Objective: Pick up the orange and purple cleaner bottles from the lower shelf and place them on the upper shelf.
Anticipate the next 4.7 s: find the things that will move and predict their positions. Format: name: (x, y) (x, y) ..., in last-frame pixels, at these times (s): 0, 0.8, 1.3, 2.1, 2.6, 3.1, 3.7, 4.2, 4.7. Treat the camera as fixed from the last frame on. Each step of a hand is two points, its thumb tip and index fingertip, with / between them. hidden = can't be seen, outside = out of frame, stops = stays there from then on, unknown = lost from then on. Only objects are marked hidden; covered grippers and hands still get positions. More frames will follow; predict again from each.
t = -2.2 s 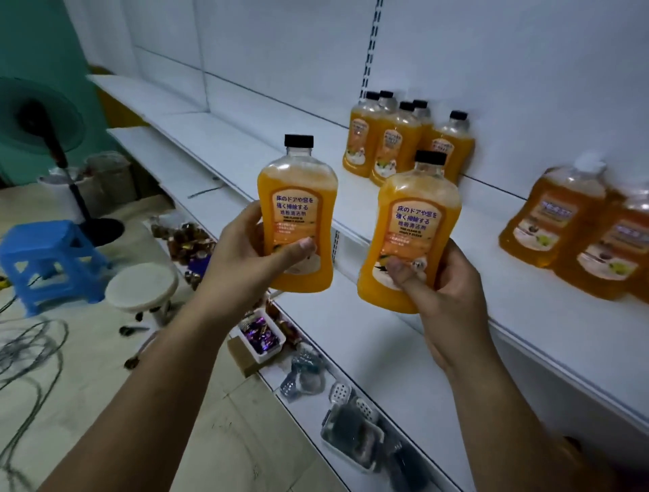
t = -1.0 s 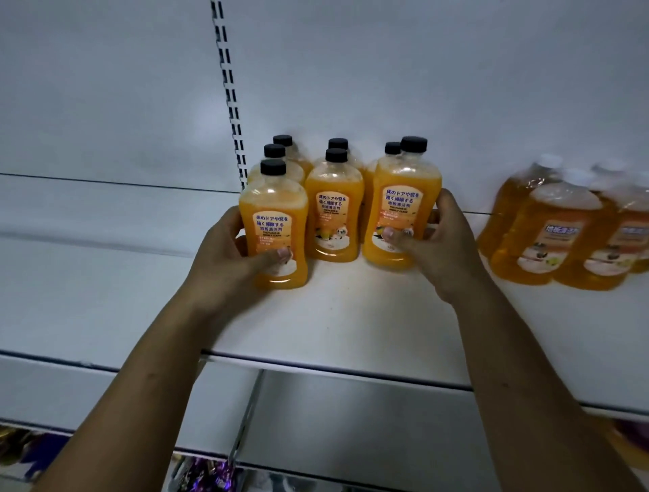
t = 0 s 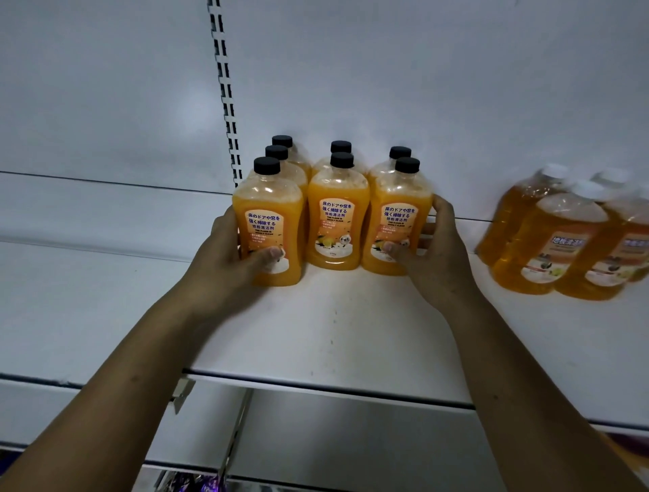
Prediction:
curvy orange cleaner bottle with black cap: hidden hidden hidden (577, 430) (577, 430) (580, 431) (592, 443) outside outside
left hand: (283, 249)/(267, 213) (271, 259)/(231, 215) (345, 383)/(325, 313) outside outside (592, 432)/(537, 421) (610, 463)/(586, 454) outside outside
right hand: (383, 236)/(421, 194) (390, 255)/(443, 205) (446, 401)/(466, 339) outside outside outside outside outside outside

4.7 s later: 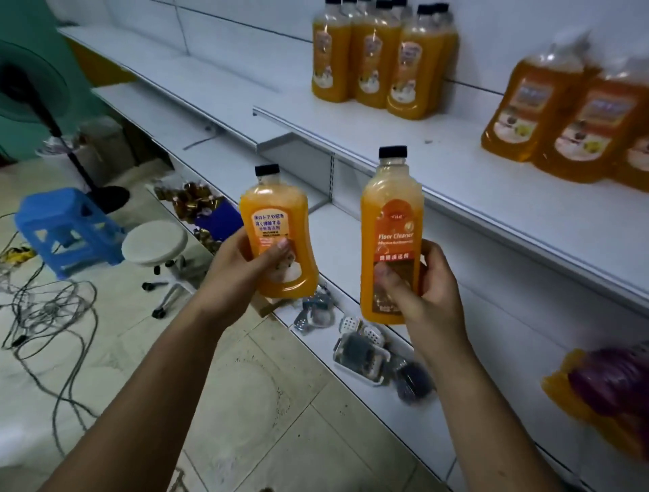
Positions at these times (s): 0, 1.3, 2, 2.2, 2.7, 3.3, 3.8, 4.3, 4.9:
curvy orange cleaner bottle with black cap: (278, 233) (356, 51) (358, 58) (358, 58) (344, 42) (344, 42) hidden hidden hidden
tall orange floor cleaner bottle: (391, 238) (404, 43) (406, 81) (407, 83) (412, 78) (483, 153) outside hidden hidden
left hand: (284, 243)/(282, 230) (356, 48)/(368, 0) (358, 43)/outside (357, 43)/outside (334, 55)/(338, 15) (380, 151)/(417, 125) (579, 484)/outside unknown
right hand: (378, 266)/(394, 244) (362, 47)/(391, 34) (368, 72)/(406, 64) (369, 74)/(406, 67) (365, 72)/(402, 62) (409, 145)/(469, 137) outside unknown

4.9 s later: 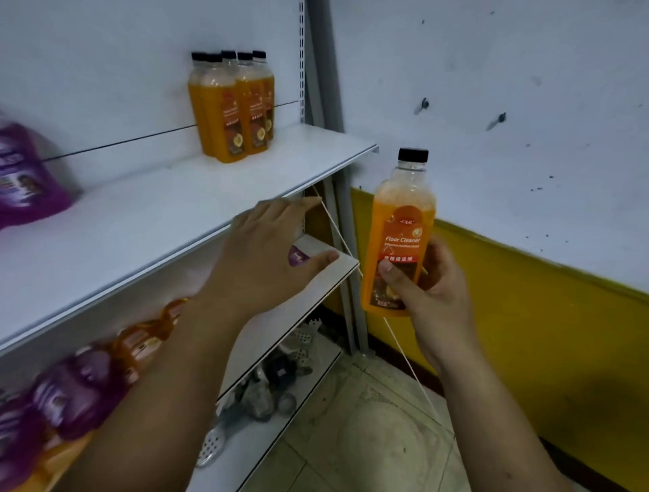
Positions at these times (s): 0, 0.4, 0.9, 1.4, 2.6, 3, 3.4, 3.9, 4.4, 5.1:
tall orange floor cleaner bottle: (400, 233) (387, 174) (330, 124) (264, 102) (246, 118) stops
purple cleaner bottle with white cap: hidden hidden (268, 277) (268, 277) (268, 277) (268, 277) (268, 277) (267, 279) (261, 286) (282, 302)
left hand: (335, 249)/(314, 199) (351, 185)/(329, 155) (316, 145)/(293, 133) (291, 151)/(267, 150) (287, 153)/(267, 150) (313, 157)/(296, 151) (329, 199)/(316, 198) (284, 288)/(277, 302) (272, 285)/(268, 298) (309, 284)/(283, 305)
right hand: (382, 262)/(406, 227) (399, 176)/(401, 160) (337, 123)/(341, 110) (286, 103)/(285, 90) (285, 108)/(289, 91) (333, 137)/(324, 124) (349, 186)/(340, 182) (308, 254)/(307, 249) (301, 269)/(301, 267) (316, 270)/(295, 263)

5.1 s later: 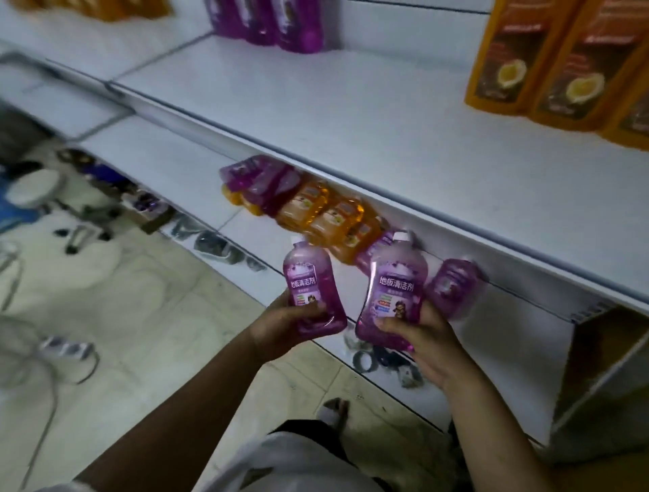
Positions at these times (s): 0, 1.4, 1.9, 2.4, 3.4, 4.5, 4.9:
purple cleaner bottle with white cap: (312, 287) outside outside outside outside stops
purple cleaner bottle with white cap: (392, 292) outside outside outside outside stops
left hand: (331, 313)/(329, 295) (52, 14)/outside outside (195, 16)/outside outside (206, 220)/(228, 195) (330, 270)/(339, 250)
right hand: (373, 323)/(383, 290) (91, 1)/outside outside (214, 14)/outside outside (241, 235)/(273, 214) (363, 278)/(396, 273)

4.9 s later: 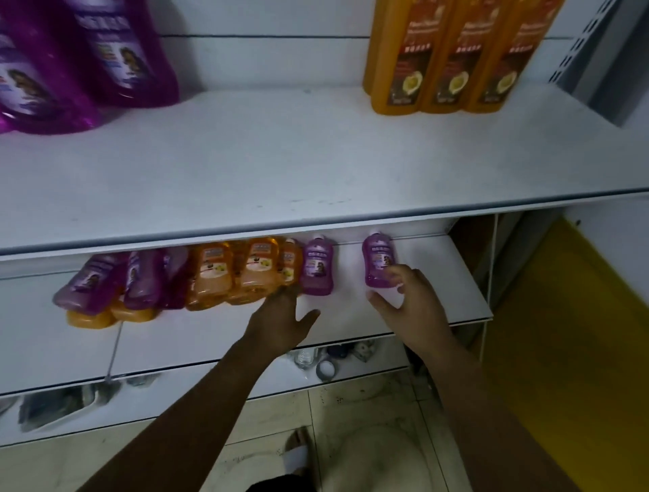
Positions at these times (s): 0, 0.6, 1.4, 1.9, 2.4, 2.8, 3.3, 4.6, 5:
purple cleaner bottle with white cap: (317, 265) (325, 265) (324, 311) (156, 370) outside outside outside outside outside
purple cleaner bottle with white cap: (379, 260) (383, 260) (375, 296) (292, 311) outside (119, 24) (148, 58) (169, 63) (171, 63)
left hand: (319, 310)/(306, 287) (332, 281)/(316, 257) (331, 340)/(329, 314) (182, 411)/(134, 343) outside outside outside outside outside
right hand: (366, 294)/(383, 272) (373, 270)/(395, 262) (377, 355)/(363, 324) (304, 365)/(278, 300) (34, 15)/outside (76, 54)/(102, 16) (106, 82)/(124, 35) (124, 99)/(142, 40) (129, 117)/(145, 50)

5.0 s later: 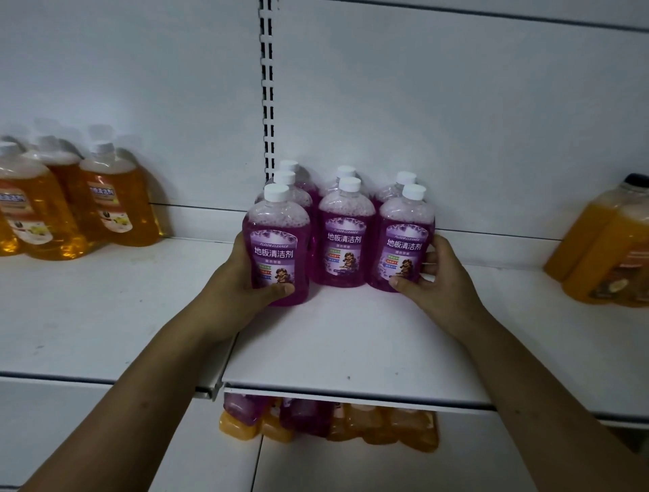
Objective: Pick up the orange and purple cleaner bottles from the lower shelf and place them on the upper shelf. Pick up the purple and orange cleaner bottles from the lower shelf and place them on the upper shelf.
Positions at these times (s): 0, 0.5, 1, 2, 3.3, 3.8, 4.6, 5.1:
purple cleaner bottle with white cap: (244, 408) (244, 408) (244, 408) (244, 408) (244, 408) (257, 393) (230, 464) outside
purple cleaner bottle with white cap: (299, 415) (299, 415) (299, 415) (299, 415) (299, 415) (296, 393) (288, 448) outside
left hand: (288, 288)/(269, 229) (292, 282)/(272, 227) (291, 279)/(271, 227) (288, 281)/(248, 220) (252, 430)/(222, 408) (260, 399)/(249, 406) outside/(240, 472) outside
right hand: (394, 282)/(414, 241) (380, 282)/(414, 234) (349, 306)/(335, 279) (377, 307)/(369, 276) (316, 451)/(329, 416) (289, 407)/(306, 393) (299, 488)/(291, 462) outside

